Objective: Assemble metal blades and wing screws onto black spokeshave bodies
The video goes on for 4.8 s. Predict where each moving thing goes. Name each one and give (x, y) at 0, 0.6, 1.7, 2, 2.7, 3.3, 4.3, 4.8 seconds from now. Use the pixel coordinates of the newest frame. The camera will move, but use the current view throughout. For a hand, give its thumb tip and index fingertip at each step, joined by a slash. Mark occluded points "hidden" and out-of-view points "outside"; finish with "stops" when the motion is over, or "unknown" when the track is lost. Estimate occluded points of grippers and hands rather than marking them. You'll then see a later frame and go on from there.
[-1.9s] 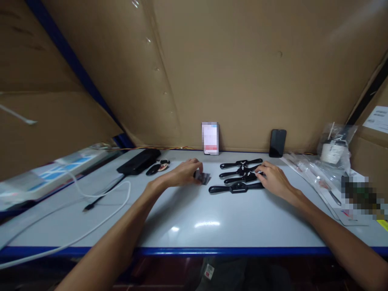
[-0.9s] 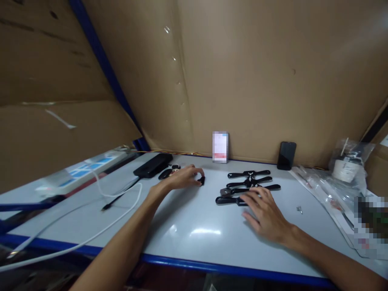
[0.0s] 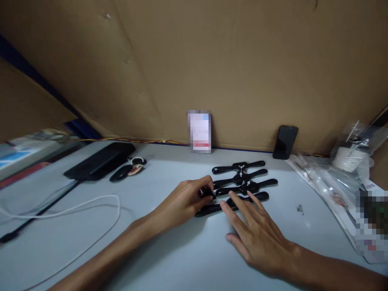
black spokeshave body: (232, 205) (233, 205) (240, 214) stops
flat metal blade: hidden hidden (210, 196) (226, 191) (211, 190) (240, 180) (246, 204) (250, 185)
small black cap plate: (206, 192) (205, 187) (214, 181) (241, 192) (254, 185) (255, 186) (262, 201) hidden
left hand: (213, 194)/(211, 194) (212, 188)/(210, 189) (221, 186)/(218, 180) (239, 193)/(232, 188) (211, 199)/(205, 187) (251, 188)/(238, 189) (257, 202)/(245, 207) (241, 224)/(238, 206)
right hand: (225, 235)/(218, 204) (224, 235)/(218, 204) (224, 236)/(223, 202) (235, 197)/(234, 191) (256, 180)/(255, 185) (258, 179)/(257, 175) (247, 207)/(247, 202) (256, 183)/(257, 189)

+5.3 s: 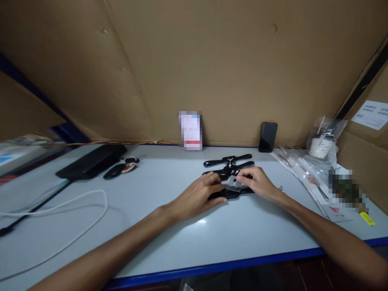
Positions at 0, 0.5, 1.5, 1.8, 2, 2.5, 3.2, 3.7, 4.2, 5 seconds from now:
flat metal blade: (234, 184) (230, 191) (230, 194) (230, 194) hidden hidden hidden hidden hidden hidden
small black cap plate: hidden hidden (240, 182) (236, 183) (232, 191) (227, 195) (231, 192) (231, 193) (231, 190) hidden
small silver wing screw: (281, 189) (281, 189) (281, 189) (281, 189) (281, 189) (281, 189) hidden hidden (248, 175) (229, 187)
right hand: (237, 178)/(237, 184) (234, 182)/(234, 189) (241, 179)/(237, 175) (237, 183)/(234, 178) (235, 187)/(233, 183) (232, 193)/(228, 192) (279, 193)/(279, 191) (278, 185)/(273, 188) (246, 178)/(246, 178) (231, 185)/(228, 189)

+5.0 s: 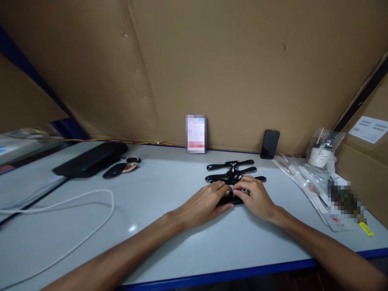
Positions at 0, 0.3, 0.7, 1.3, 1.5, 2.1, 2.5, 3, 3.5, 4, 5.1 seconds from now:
right hand: (234, 190)/(231, 194) (234, 191)/(230, 197) (233, 191)/(234, 193) (232, 185)/(233, 193) (233, 190)/(230, 194) (232, 191)/(227, 196) (232, 192)/(227, 196) (236, 192)/(228, 193) (246, 193)/(240, 197) (233, 192)/(232, 197) (233, 192)/(230, 195)

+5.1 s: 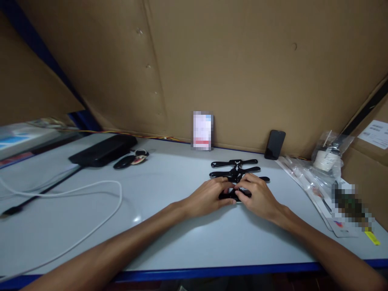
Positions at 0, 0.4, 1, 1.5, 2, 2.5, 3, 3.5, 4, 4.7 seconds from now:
right hand: (236, 190)/(233, 192) (237, 191)/(230, 196) (237, 190)/(231, 197) (236, 188)/(233, 189) (240, 185)/(239, 193) (237, 189)/(239, 200) (239, 186)/(241, 195) (239, 182)/(236, 190) (240, 183)/(246, 197) (241, 181)/(245, 194)

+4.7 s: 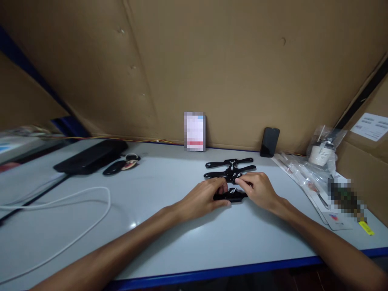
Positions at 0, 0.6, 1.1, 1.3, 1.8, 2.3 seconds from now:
right hand: (235, 180)/(241, 194) (233, 185)/(237, 198) (234, 185)/(236, 196) (233, 187)/(239, 201) (232, 188)/(239, 202) (232, 193)/(231, 189)

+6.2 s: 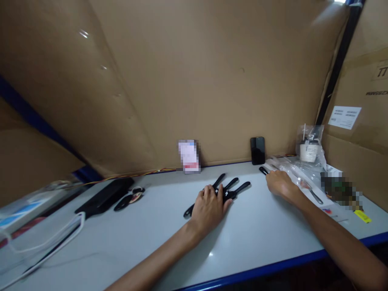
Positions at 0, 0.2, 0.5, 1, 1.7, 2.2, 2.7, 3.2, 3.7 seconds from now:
black spokeshave body: hidden (270, 176) (269, 176) (267, 175) (269, 177) (268, 176) (263, 195) (219, 210) (218, 210)
assembled black spokeshave: (213, 187) (212, 187) (215, 185) (215, 184) (230, 184) (228, 181) (231, 167) (232, 166) (227, 166)
assembled black spokeshave: (223, 191) (223, 191) (223, 191) (222, 186) (226, 197) (230, 189) (231, 172) (232, 171) (227, 171)
assembled black spokeshave: (230, 196) (229, 196) (228, 199) (229, 197) (221, 211) (217, 204) (225, 180) (228, 177) (221, 179)
left hand: (229, 199)/(220, 185) (229, 200)/(220, 186) (222, 192)/(222, 178) (225, 200)/(234, 191) (228, 206)/(231, 187) (239, 197)/(233, 181) (239, 173)/(238, 166) (230, 165)/(233, 160) (210, 217)/(222, 208)

